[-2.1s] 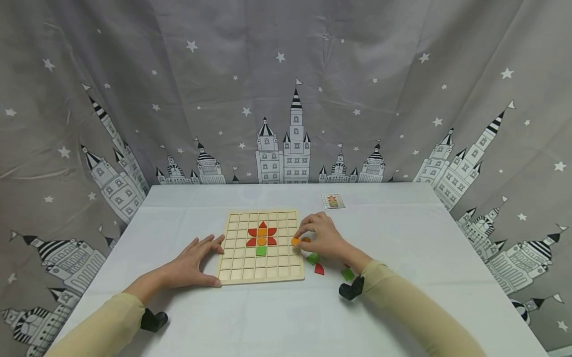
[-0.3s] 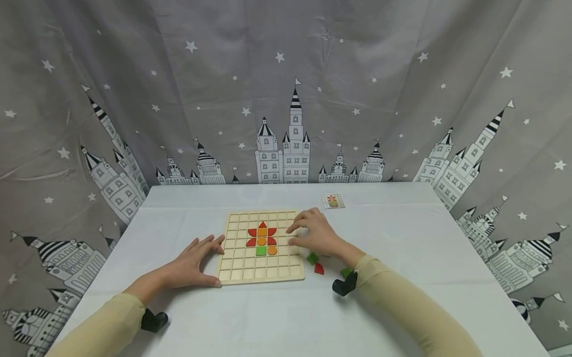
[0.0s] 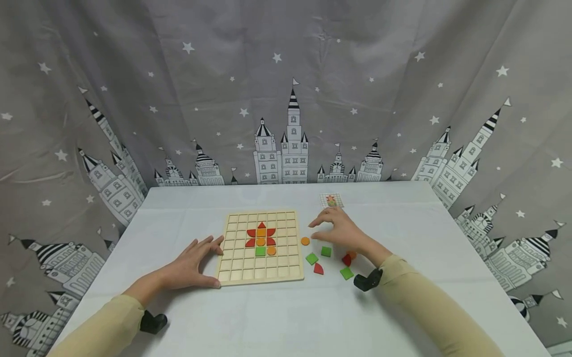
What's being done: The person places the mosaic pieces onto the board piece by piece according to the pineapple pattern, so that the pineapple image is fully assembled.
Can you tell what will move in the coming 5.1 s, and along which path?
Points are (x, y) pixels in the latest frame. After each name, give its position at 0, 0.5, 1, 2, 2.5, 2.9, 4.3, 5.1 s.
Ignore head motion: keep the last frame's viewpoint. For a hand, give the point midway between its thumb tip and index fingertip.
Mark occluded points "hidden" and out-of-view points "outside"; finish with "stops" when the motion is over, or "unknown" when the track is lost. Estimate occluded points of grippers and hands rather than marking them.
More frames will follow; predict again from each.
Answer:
orange round mosaic piece: (352, 255) (352, 255) (353, 254) (352, 254) (351, 253) (350, 252) (267, 249) (249, 252)
right hand: (301, 232) (333, 243) (342, 253) (342, 253) (340, 252) (339, 252) (257, 248) (238, 252)

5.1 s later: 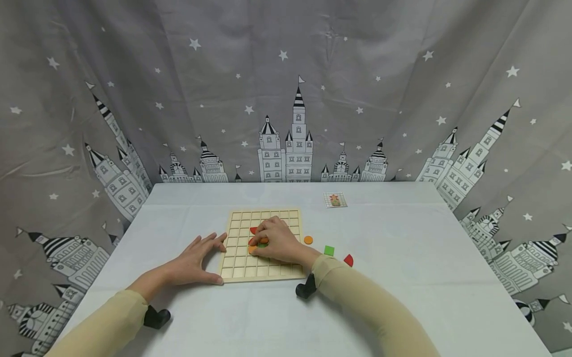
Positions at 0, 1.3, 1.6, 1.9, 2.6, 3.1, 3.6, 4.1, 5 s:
right hand: (241, 249) (289, 237) (317, 232) (326, 235) (328, 242) (328, 245) (322, 245) (301, 240) (297, 240)

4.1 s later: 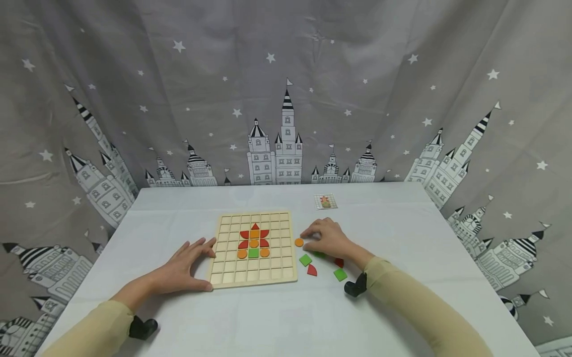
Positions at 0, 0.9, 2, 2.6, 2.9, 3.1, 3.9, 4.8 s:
orange round mosaic piece: (299, 242) (298, 243) (277, 249) (254, 264) stops
right hand: (291, 242) (288, 243) (267, 249) (244, 263) (242, 264) (242, 263) (274, 240) (312, 252)

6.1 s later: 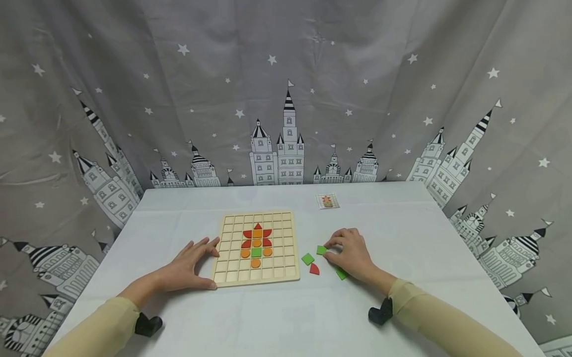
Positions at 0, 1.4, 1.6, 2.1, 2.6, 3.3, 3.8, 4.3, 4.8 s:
green square mosaic piece: (322, 250) (269, 262) stops
right hand: (314, 250) (261, 261) (260, 261) (260, 261) (261, 261) (298, 238) (331, 262) (336, 271) (333, 272)

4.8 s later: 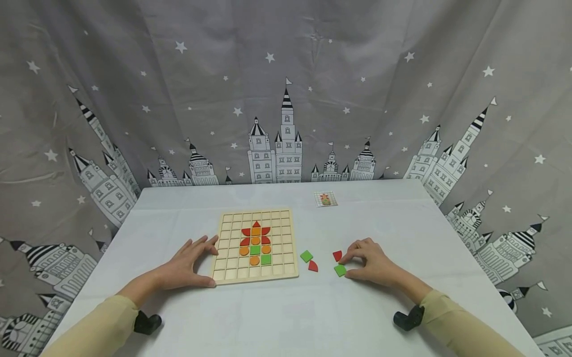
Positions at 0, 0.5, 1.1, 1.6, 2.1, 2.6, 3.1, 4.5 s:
green square mosaic piece: (341, 270) (341, 270) (336, 263) (299, 252) (260, 260) (244, 260) stops
right hand: (332, 269) (333, 270) (328, 264) (292, 253) (252, 259) (237, 259) (237, 260) (269, 246)

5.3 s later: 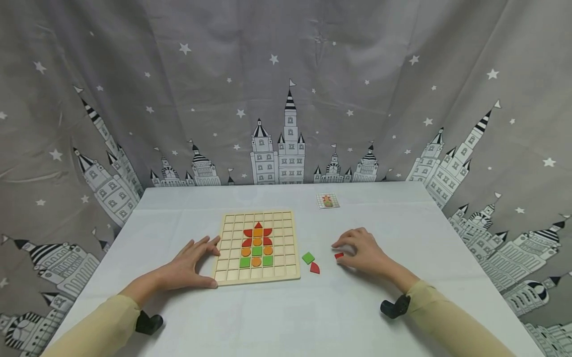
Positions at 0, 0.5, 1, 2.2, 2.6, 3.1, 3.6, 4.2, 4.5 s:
red quarter-circle mosaic piece: (339, 256) (339, 257) (338, 257) (338, 256) (338, 256) (338, 256) (327, 253) (279, 265) (269, 269)
right hand: (324, 253) (327, 258) (325, 258) (327, 257) (323, 258) (324, 258) (311, 255) (265, 268) (255, 272)

